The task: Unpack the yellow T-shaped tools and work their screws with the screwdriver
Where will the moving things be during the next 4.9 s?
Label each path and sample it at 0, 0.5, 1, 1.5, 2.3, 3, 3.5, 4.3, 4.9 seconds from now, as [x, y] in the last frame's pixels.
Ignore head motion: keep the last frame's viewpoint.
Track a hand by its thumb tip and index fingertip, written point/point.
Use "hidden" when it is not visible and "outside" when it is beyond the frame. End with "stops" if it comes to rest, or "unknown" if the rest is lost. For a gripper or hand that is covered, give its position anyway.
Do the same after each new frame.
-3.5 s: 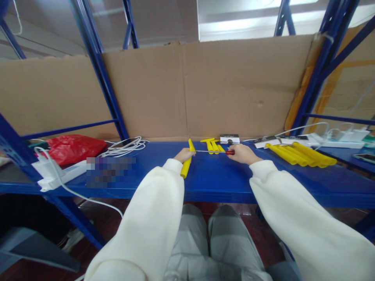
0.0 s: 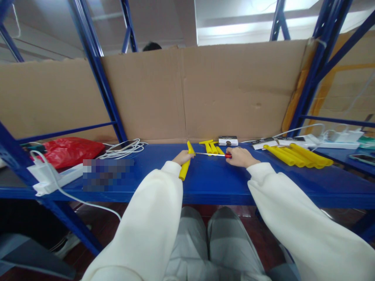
left hand: [192, 158]/[194, 158] [193, 158]/[195, 158] [193, 158]/[195, 158] [193, 156]/[196, 156] [199, 157]/[201, 155] [199, 159]/[201, 159] [199, 159]/[200, 160] [196, 158]/[197, 154] [187, 155]/[182, 148]
right hand: [228, 158]/[227, 155] [229, 158]/[229, 157] [230, 158]/[230, 159] [227, 163]/[223, 163] [203, 151]/[201, 151] [212, 147]/[209, 149] [239, 153]/[237, 151] [239, 145]/[237, 142] [218, 162]/[225, 162]

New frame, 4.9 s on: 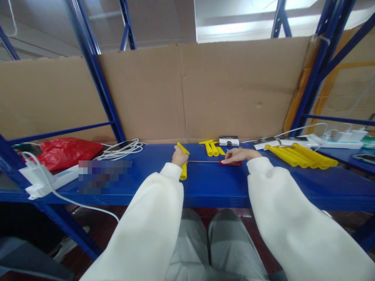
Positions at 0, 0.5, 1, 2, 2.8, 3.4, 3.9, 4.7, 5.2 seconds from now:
red-handled screwdriver: [217, 162] [216, 160] [219, 143] [216, 145] [216, 143] [216, 143] [215, 143] [217, 144] [217, 147]
right hand: [219, 163]/[226, 162] [224, 162]/[226, 160] [229, 143]/[227, 143] [226, 145]/[224, 144] [226, 143]/[223, 142] [226, 142]/[223, 142] [225, 143]/[222, 141] [227, 145]/[224, 143] [228, 148]/[224, 148]

